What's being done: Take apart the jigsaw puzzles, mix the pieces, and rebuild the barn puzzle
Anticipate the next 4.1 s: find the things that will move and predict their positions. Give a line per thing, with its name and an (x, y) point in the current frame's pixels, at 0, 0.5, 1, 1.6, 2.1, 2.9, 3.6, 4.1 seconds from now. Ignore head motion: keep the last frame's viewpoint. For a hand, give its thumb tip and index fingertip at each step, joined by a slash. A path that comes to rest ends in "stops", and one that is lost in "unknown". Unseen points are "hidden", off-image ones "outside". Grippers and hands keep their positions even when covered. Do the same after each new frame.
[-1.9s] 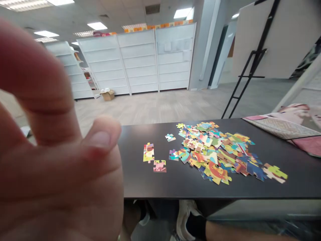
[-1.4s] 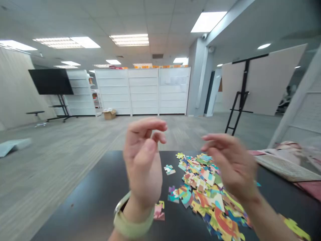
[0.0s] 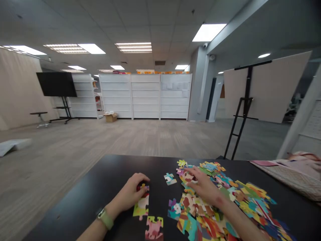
lime and brown puzzle piece: outside outside outside outside outside outside (254, 191) hidden
left hand: (146, 188)/(150, 184) (147, 201)/(152, 190) (144, 188)/(149, 183) (145, 190)/(149, 188) (144, 189)/(148, 186) (145, 191)/(147, 186) (147, 192)/(148, 187) (152, 232)/(158, 203)
right hand: (189, 182)/(182, 170) (198, 173)/(194, 166) (201, 164)/(201, 165) (198, 169)/(196, 166) (196, 174)/(192, 175) outside (240, 203)/(237, 194) unknown

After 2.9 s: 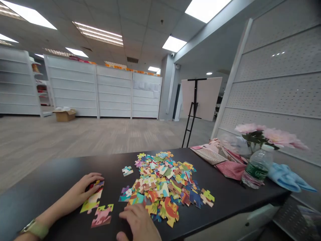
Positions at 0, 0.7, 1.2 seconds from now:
lime and brown puzzle piece: (208, 196) (185, 165) hidden
left hand: (99, 185)/(103, 181) (100, 186)/(103, 181) (100, 215)/(110, 191)
right hand: (116, 239)/(117, 217) (175, 174)/(175, 169) unknown

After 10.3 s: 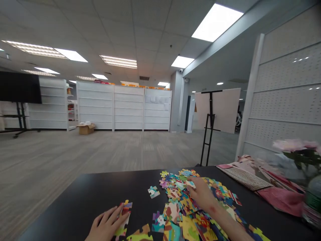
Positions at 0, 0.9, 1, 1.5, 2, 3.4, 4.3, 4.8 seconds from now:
mint puzzle piece with red roof: (190, 184) (129, 206) (128, 200) (123, 202) (122, 203) (118, 204) (119, 198) (120, 199)
left hand: (125, 240)/(129, 213) (124, 204)/(126, 200) (122, 200)/(124, 197) (115, 202)/(120, 199) (117, 199)/(119, 199) (112, 215)/(115, 196) (119, 195)/(120, 194) (119, 197)/(121, 199)
right hand: (190, 185)/(186, 180) (133, 202)/(137, 205) (137, 197)/(138, 198) (137, 204)/(136, 203) (134, 235)/(122, 229) (145, 216)/(138, 219) outside/(117, 235) (157, 195)/(149, 191)

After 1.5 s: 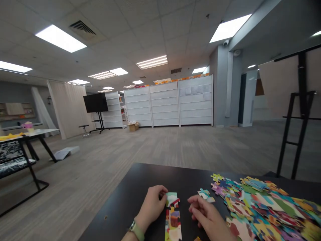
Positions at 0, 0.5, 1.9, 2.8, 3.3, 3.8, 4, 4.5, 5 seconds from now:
mint puzzle piece with red roof: (173, 199) (172, 200) (167, 200) (169, 195) (169, 195) (167, 194) (167, 195) (165, 194) hidden
left hand: (165, 197)/(169, 195) (166, 195)/(168, 195) (164, 209)/(164, 191) (168, 191)/(168, 190) (168, 193)/(169, 195) (165, 193)/(169, 193) (159, 190)/(165, 188) (161, 197)/(167, 192) (174, 201)/(177, 191)
right hand: (189, 208)/(187, 206) outside/(176, 229) (200, 225)/(192, 226) outside/(171, 232) (213, 205)/(201, 197) (257, 210)/(245, 198) (244, 193)/(239, 188) (189, 195)/(187, 184) (189, 195)/(193, 199)

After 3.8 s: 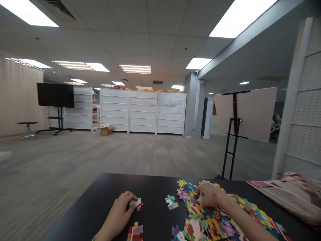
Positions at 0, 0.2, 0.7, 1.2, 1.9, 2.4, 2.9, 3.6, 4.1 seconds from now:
red barn window puzzle piece: hidden hidden hidden hidden hidden hidden (223, 211) (141, 200) (134, 209)
left hand: (134, 203)/(138, 203) (128, 201)/(135, 199) (129, 209)/(136, 202) (142, 211)/(147, 200) (140, 221)/(143, 209) (141, 221)/(144, 210) (138, 223)/(144, 211) (137, 203)/(137, 196) (126, 216)/(131, 211)
right hand: (207, 207)/(200, 198) (199, 194)/(197, 190) (157, 202)/(157, 191) (157, 202)/(160, 205) (180, 206)/(173, 203) (230, 219)/(229, 218) (225, 221)/(215, 204) (151, 211)/(153, 212) (154, 221)/(150, 225)

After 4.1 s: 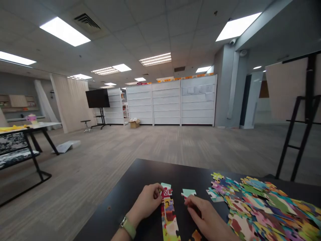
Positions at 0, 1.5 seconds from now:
right hand: (188, 208)/(184, 210) (174, 232)/(168, 225)

